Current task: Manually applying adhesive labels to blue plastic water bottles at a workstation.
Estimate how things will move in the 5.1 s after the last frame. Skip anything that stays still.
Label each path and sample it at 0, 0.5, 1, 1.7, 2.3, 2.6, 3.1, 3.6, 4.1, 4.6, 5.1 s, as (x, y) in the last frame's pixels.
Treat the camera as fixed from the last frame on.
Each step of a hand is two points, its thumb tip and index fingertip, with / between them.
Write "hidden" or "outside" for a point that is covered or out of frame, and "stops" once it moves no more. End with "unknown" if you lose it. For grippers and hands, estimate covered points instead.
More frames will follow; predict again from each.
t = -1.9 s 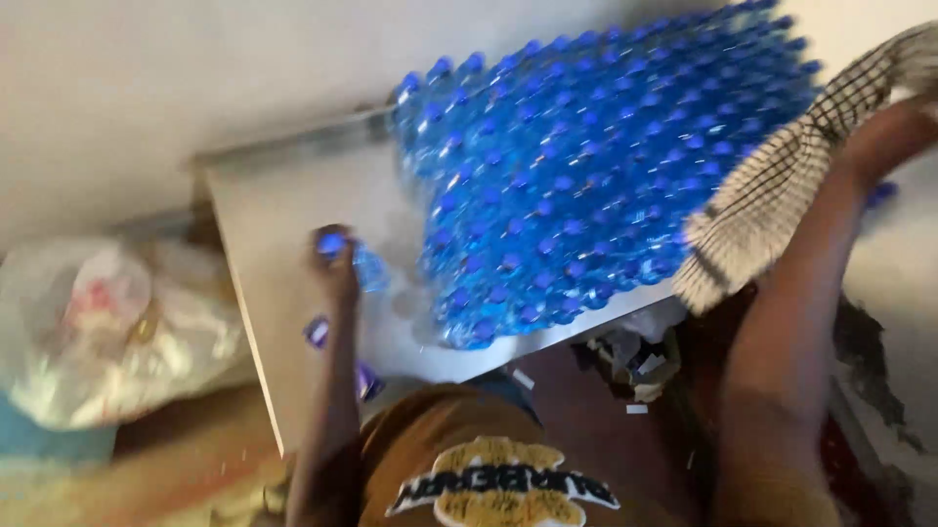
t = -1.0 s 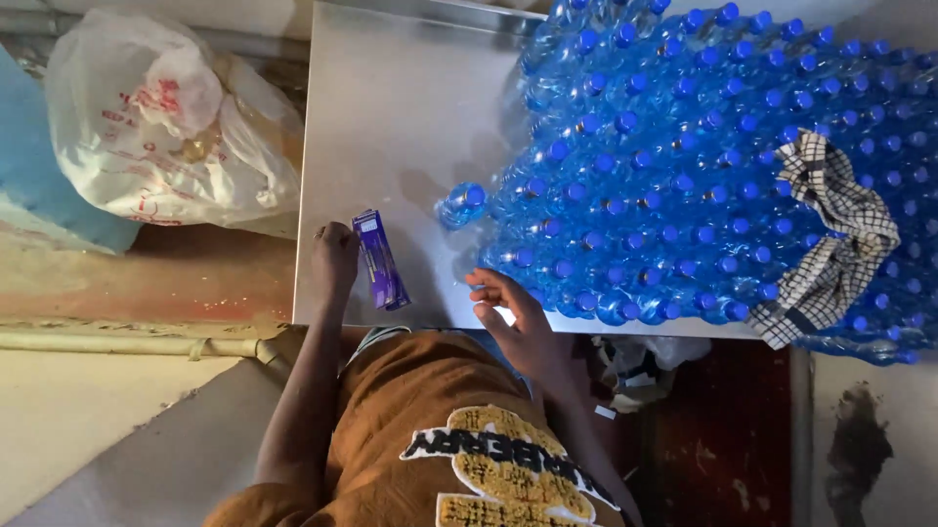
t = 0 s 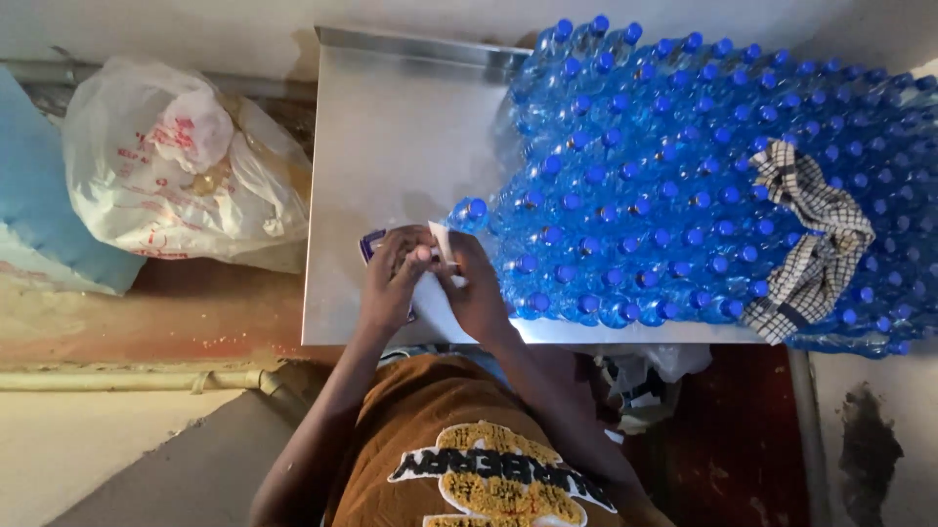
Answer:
blue plastic water bottle: (463, 218) (463, 218) (463, 218) (463, 218) (463, 218) (463, 218) (463, 218) (463, 218) (435, 239) (428, 246) (427, 254)
purple adhesive label: (441, 246) (491, 271) (493, 308) (545, 307) (476, 186) (564, 312) (610, 293) (558, 284) (493, 275) (420, 259) (420, 284)
left hand: (426, 247)/(424, 238) (469, 262)/(469, 265) (497, 285)/(501, 294) (548, 311)/(548, 292) (446, 189)/(453, 185) (552, 297)/(560, 285) (437, 240)/(442, 252) (475, 261)/(441, 212) (458, 234)/(424, 228) (413, 261)/(408, 253) (405, 267)/(399, 280)
right hand: (433, 263)/(437, 232) (516, 270)/(507, 274) (524, 276)/(516, 277) (577, 317)/(593, 304) (559, 413)/(577, 385) (566, 329)/(565, 314) (652, 326)/(642, 334) (592, 339)/(588, 307) (517, 283)/(537, 254) (438, 269)/(451, 242) (449, 278)/(448, 285)

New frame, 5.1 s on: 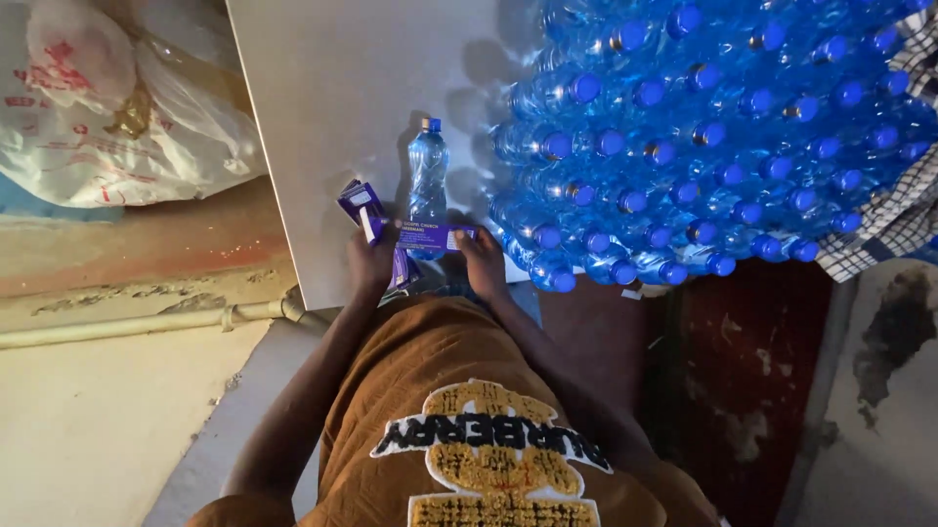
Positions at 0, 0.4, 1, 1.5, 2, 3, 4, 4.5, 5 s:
blue plastic water bottle: (427, 190) (427, 190) (427, 190) (427, 190) (411, 189) (390, 189) (485, 237) (563, 327) (530, 268)
purple adhesive label: (421, 236) (423, 233) (417, 226) (417, 225) (404, 229) (391, 224) (428, 297) (487, 385) (462, 318)
left hand: (399, 220)/(396, 235) (401, 219)/(392, 231) (403, 217)/(396, 235) (400, 216)/(392, 233) (380, 218)/(379, 220) (386, 222)/(382, 213) (467, 296)/(409, 267) (506, 354)/(465, 306) (470, 289)/(449, 221)
right hand: (453, 226)/(453, 227) (458, 223)/(454, 228) (455, 217)/(453, 230) (453, 215)/(452, 228) (435, 218)/(433, 222) (424, 216)/(423, 211) (591, 151)/(484, 124) (680, 228)/(555, 212) (643, 205)/(528, 156)

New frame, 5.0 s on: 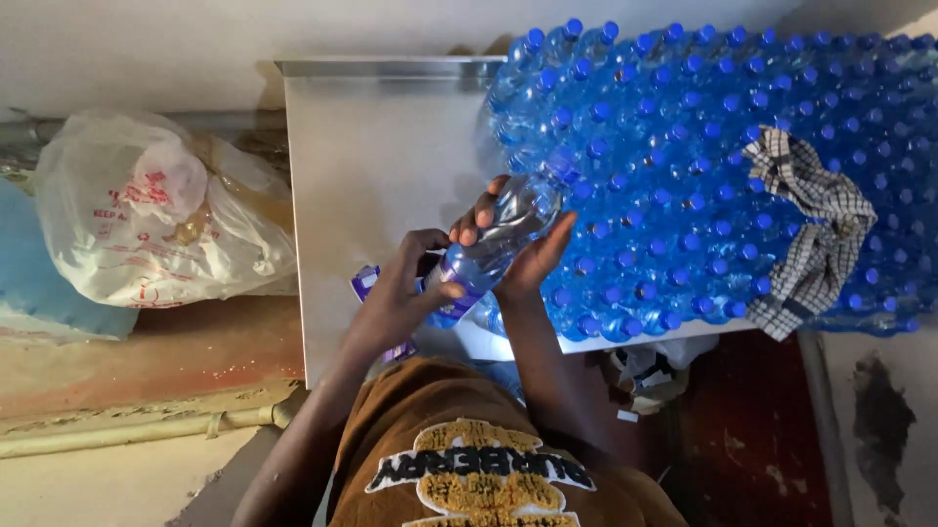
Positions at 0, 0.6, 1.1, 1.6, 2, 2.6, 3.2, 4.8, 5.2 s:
blue plastic water bottle: (501, 237) (355, 171) (274, 43) (299, 81) stops
blue plastic water bottle: hidden hidden hidden hidden hidden hidden hidden (527, 311) (498, 301)
purple adhesive label: (456, 293) hidden hidden (302, 98) stops
purple adhesive label: hidden hidden hidden (378, 309) (385, 308) (490, 259) (517, 297) outside (795, 427)
left hand: (461, 278)/(445, 239) (384, 186)/(343, 159) (299, 73)/(270, 54) (322, 162)/(280, 156) (344, 236)/(339, 222) (481, 278)/(469, 250) (525, 309)/(516, 291) (537, 347)/(563, 369) (486, 326)/(484, 282)
right hand: (577, 216)/(497, 184) (381, 266)/(405, 212) (395, 306)/(406, 276) (375, 280)/(383, 275) (401, 270)/(396, 262) (499, 275)/(493, 275) (556, 315)/(544, 311) outside (745, 461)/(746, 441)

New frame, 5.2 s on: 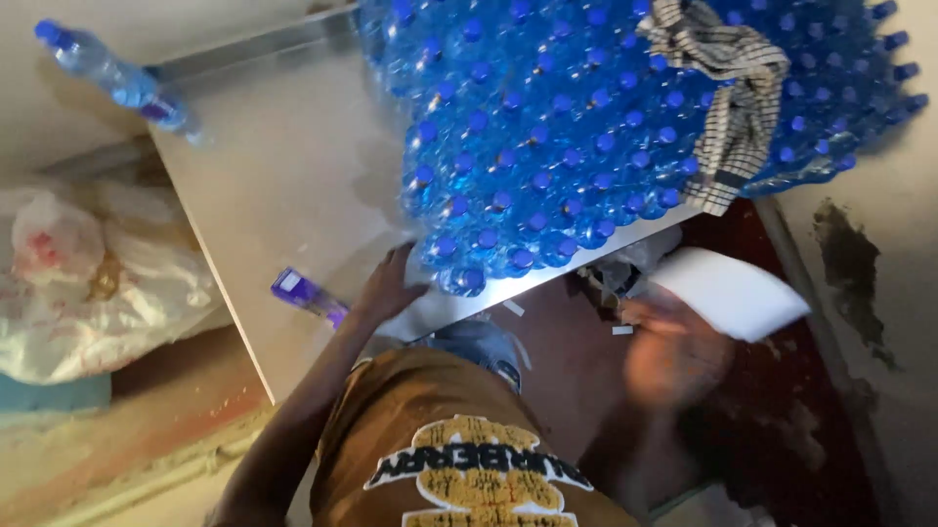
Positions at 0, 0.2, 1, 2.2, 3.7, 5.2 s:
blue plastic water bottle: (435, 261) (429, 252) (341, 250) (340, 241) (322, 244) (295, 187)
purple adhesive label: (725, 293) (443, 251) (341, 283) (344, 277) (339, 284) (311, 278)
left hand: (430, 288)/(415, 246) (441, 272)/(427, 237) (327, 284)/(325, 282) (329, 280)/(331, 291) (314, 286)/(320, 293) (302, 254)/(277, 252)
right hand: (687, 340)/(684, 321) (491, 297)/(468, 280) (364, 267)/(370, 248) (377, 254)/(384, 266) (351, 252)/(346, 265) (335, 146)/(269, 158)

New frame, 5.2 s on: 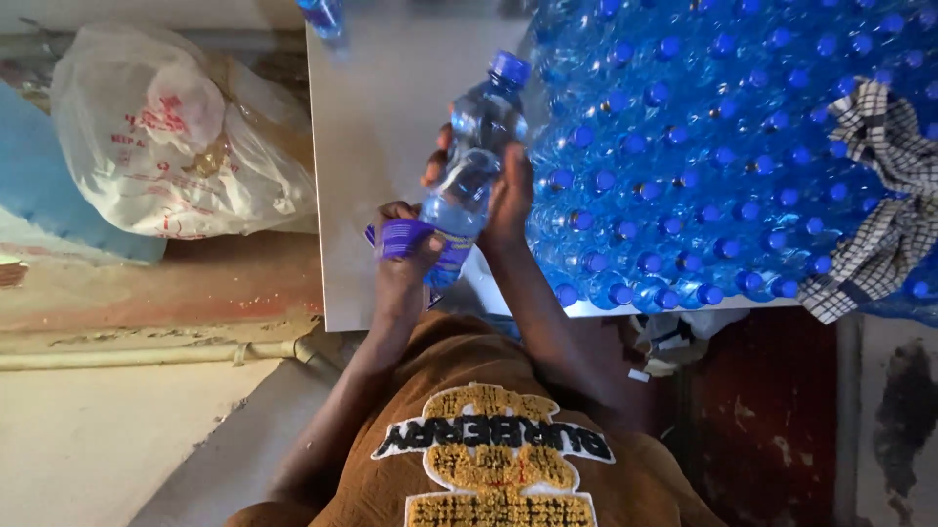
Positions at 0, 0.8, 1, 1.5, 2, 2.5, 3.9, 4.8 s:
blue plastic water bottle: (472, 168) (534, 232) (536, 230) (445, 197) (349, 26) outside (371, 5) (371, 5)
purple adhesive label: (432, 249) (474, 287) (468, 281) hidden hidden hidden (365, 25) (365, 25)
purple adhesive label: hidden hidden hidden hidden hidden hidden (469, 236) (632, 309)
left hand: (446, 230)/(415, 214) (474, 258)/(450, 256) (503, 286)/(459, 239) (454, 229)/(419, 177) (369, 53)/(325, 14) (364, 14)/outside (460, 209)/(453, 194) (641, 316)/(629, 277)
right hand: (524, 141)/(451, 126) (630, 184)/(540, 161) (630, 182)/(538, 160) (441, 209)/(464, 155) (449, 280)/(456, 254) (423, 273)/(433, 252) (481, 218)/(484, 199) (659, 315)/(638, 321)

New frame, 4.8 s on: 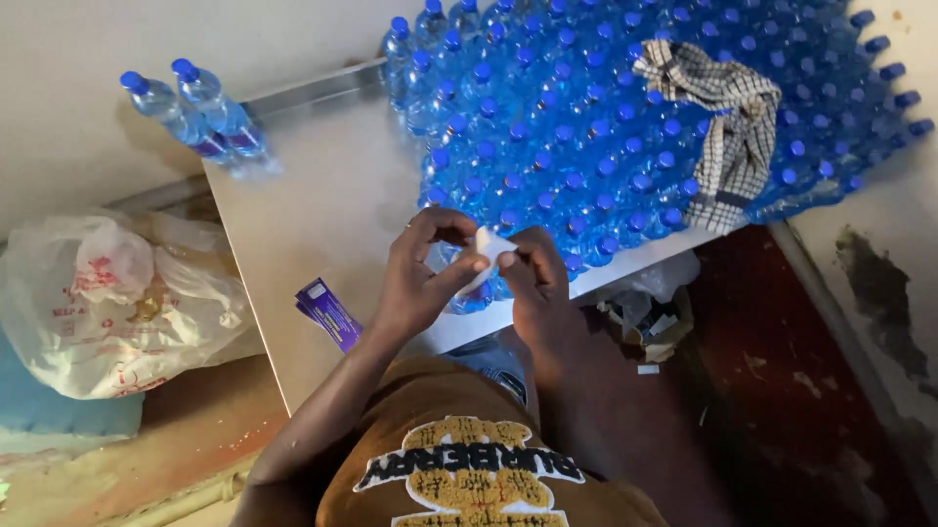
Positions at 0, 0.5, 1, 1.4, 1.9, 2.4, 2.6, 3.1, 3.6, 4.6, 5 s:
blue plastic water bottle: hidden hidden hidden hidden hidden hidden (473, 258) (485, 302) (394, 271) (370, 262) (370, 262)
purple adhesive label: (487, 256) (764, 324) (619, 305) (570, 282) (544, 259) (514, 208) (515, 215) (473, 300) (379, 275) (380, 303) (378, 303)
left hand: (489, 256)/(471, 231) (550, 294)/(555, 299) (579, 310)/(582, 283) (555, 291)/(556, 283) (476, 230)/(480, 240) (509, 287)/(500, 269) (519, 304)/(508, 279) (473, 320)/(472, 280) (406, 277)/(394, 278) (364, 294)/(363, 307) (364, 292)/(363, 306)
right hand: (511, 253)/(504, 268) (797, 365)/(840, 374) (643, 312)/(638, 307) (590, 266)/(570, 276) (603, 273)/(606, 262) (575, 313)/(580, 274) (532, 278)/(550, 263) (507, 297)/(513, 275) (413, 264)/(422, 262) (415, 287)/(421, 288) (413, 279)/(419, 289)

